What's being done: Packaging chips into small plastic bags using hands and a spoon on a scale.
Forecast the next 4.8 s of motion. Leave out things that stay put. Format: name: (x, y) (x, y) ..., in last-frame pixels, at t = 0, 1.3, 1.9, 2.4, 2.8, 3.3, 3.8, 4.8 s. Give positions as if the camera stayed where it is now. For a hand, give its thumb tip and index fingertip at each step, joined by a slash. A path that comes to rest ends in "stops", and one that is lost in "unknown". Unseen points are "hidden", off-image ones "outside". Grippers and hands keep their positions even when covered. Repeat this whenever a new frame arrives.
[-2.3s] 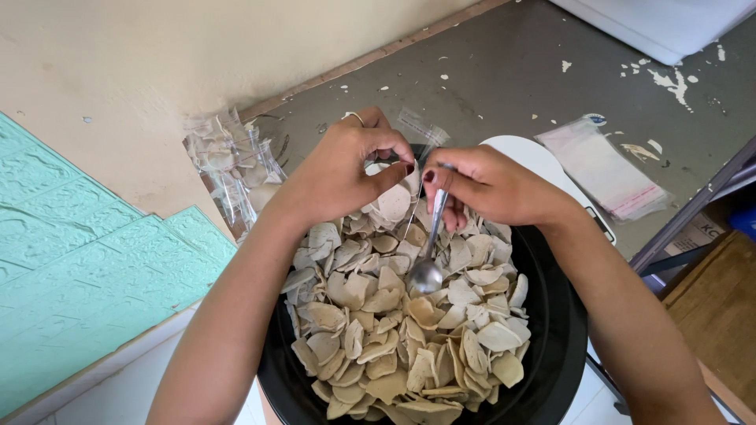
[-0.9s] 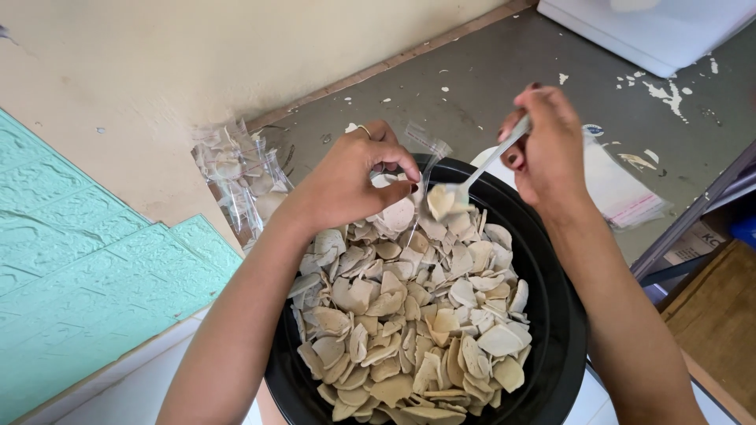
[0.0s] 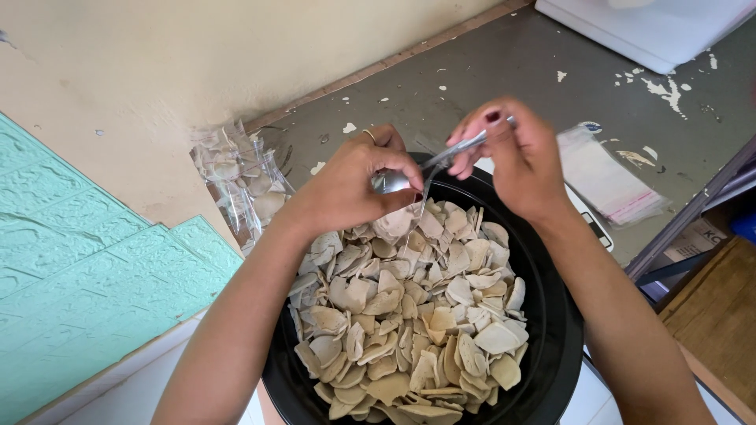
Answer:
metal spoon: (439, 158) (441, 270) (447, 270) (455, 209) (468, 166) (484, 124) (502, 143) (446, 224)
left hand: (419, 203)/(425, 194) (413, 188)/(414, 182) (414, 188)/(416, 181) (415, 188)/(416, 180) (413, 190)/(416, 182) (415, 194)/(421, 184) (416, 192)/(422, 182) (413, 188)/(414, 182)
right hand: (487, 118)/(465, 133) (428, 205)/(430, 223) (431, 200)/(427, 212) (472, 127)/(460, 128) (539, 97)/(532, 99) (598, 74)/(538, 104) (633, 80)/(576, 112) (443, 143)/(445, 181)

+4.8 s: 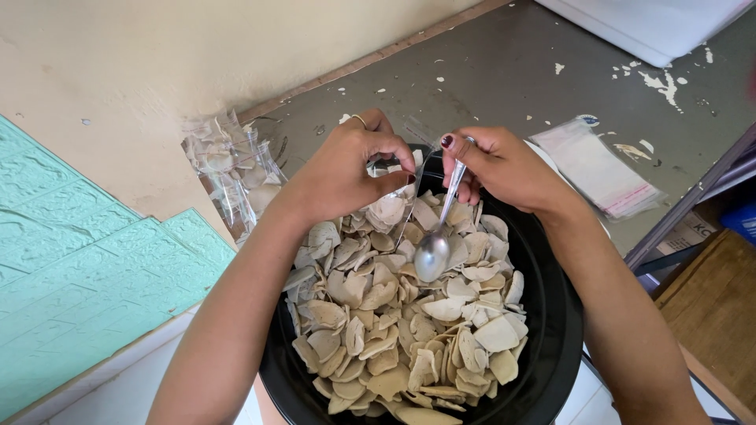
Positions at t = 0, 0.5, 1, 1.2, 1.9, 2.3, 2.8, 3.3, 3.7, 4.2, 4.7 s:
metal spoon: (445, 215) (434, 206) (423, 218) (428, 219) (445, 216) (478, 156) (478, 137) (439, 160) (437, 165) (427, 179) (426, 178)
left hand: (413, 178)/(414, 172) (412, 176)/(414, 171) (412, 176)/(413, 170) (410, 177)/(410, 168) (409, 176)/(409, 167) (411, 179)/(415, 172) (419, 199)/(424, 190) (418, 196)/(424, 189) (422, 186)/(434, 153) unknown
right hand: (444, 132)/(445, 171) (448, 129)/(445, 163) (440, 153)/(434, 179) (443, 149)/(438, 175) (448, 138)/(449, 170) (542, 75)/(522, 107) (557, 71)/(530, 102) (478, 106)/(453, 134) (471, 111)/(444, 141) stops

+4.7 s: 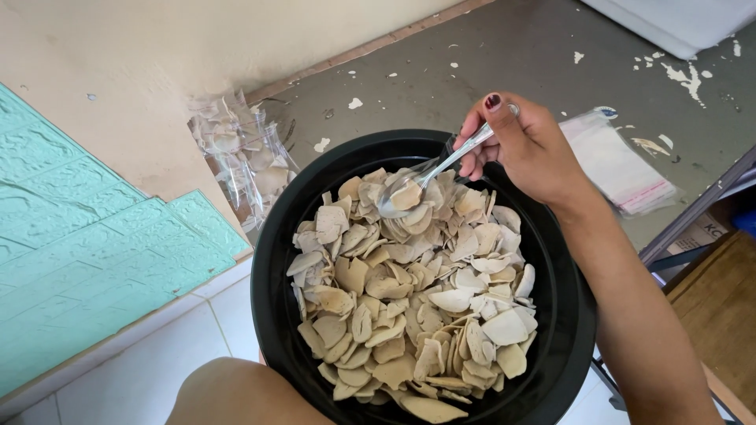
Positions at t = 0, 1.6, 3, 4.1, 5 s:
metal spoon: (439, 169) (438, 163) (516, 123) (463, 189) (429, 208)
small clear plastic bag of chips: (411, 203) (411, 203) (409, 192) (407, 191) (404, 185)
right hand: (491, 94)/(462, 129) (485, 99)/(464, 131) (659, 41)/(593, 73) (475, 94)/(468, 145) (442, 155)/(441, 188)

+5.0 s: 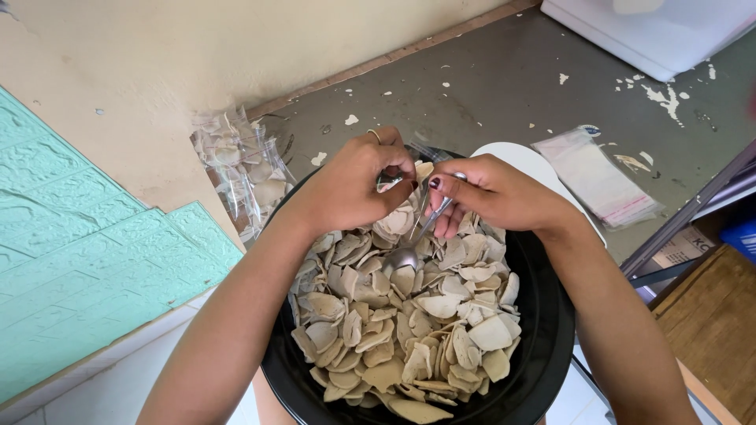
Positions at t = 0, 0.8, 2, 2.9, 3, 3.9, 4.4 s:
metal spoon: (423, 229) (434, 234) (457, 148) (430, 203) (426, 209) (417, 231) (418, 231)
left hand: (414, 186)/(412, 186) (415, 188)/(414, 188) (415, 196)/(425, 194) (406, 179)/(411, 177) stops
right hand: (435, 181)/(435, 211) (442, 176)/(435, 192) (524, 88)/(493, 118) (447, 146)/(437, 176) (444, 154)/(434, 183) (431, 179)/(425, 203) (436, 174)/(429, 202)

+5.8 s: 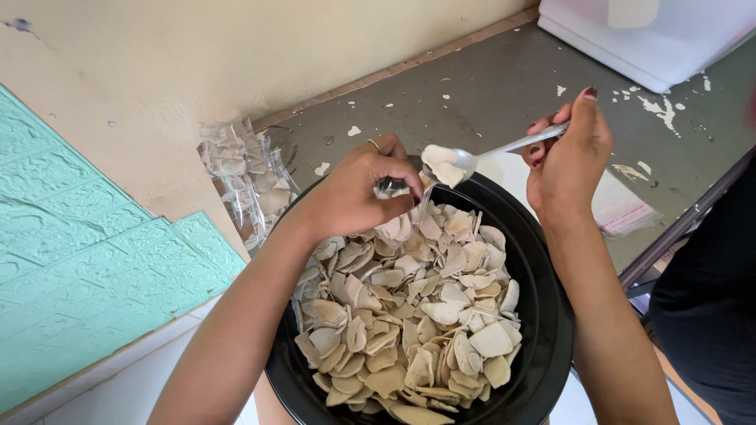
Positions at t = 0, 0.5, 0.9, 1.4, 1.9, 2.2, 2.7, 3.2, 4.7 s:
metal spoon: (496, 151) (473, 136) (471, 202) (456, 239) (448, 223) (458, 198) (461, 196) (462, 197) hidden
small clear plastic bag of chips: (399, 217) (404, 214) (407, 200) (421, 201) (425, 166) (418, 151) (400, 139) (400, 146) (437, 163)
left hand: (415, 202)/(421, 200) (415, 194)/(424, 193) (417, 186)/(422, 182) (423, 184)/(425, 144) (438, 219)/(396, 101) (427, 197)/(413, 149) (428, 183)/(404, 132) (427, 187)/(407, 134) (440, 224)/(442, 136)
right hand: (593, 91)/(560, 121) (576, 99)/(539, 115) (509, 114)/(486, 136) (437, 172)/(444, 185) (460, 153)/(455, 161) (511, 113)/(481, 128) (513, 107)/(481, 137) (510, 109)/(479, 143) (476, 161)/(485, 159)

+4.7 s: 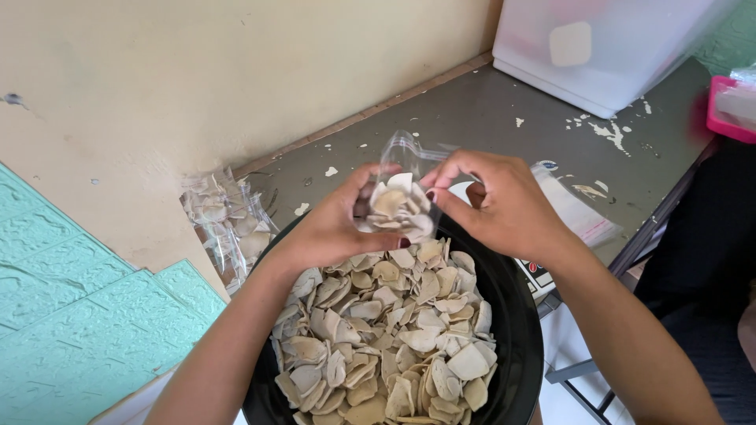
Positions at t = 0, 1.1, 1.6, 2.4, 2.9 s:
metal spoon: hidden (582, 234) (557, 234) (561, 212) (567, 219)
small clear plastic bag of chips: (402, 197) (510, 215) (498, 213) stops
left hand: (407, 251)/(404, 173) (375, 246)/(359, 196) (371, 245)/(360, 197) stops
right hand: (434, 193)/(441, 191) (523, 192)/(521, 191) (504, 190)/(499, 188) (518, 187)/(518, 182) (524, 191)/(524, 192)

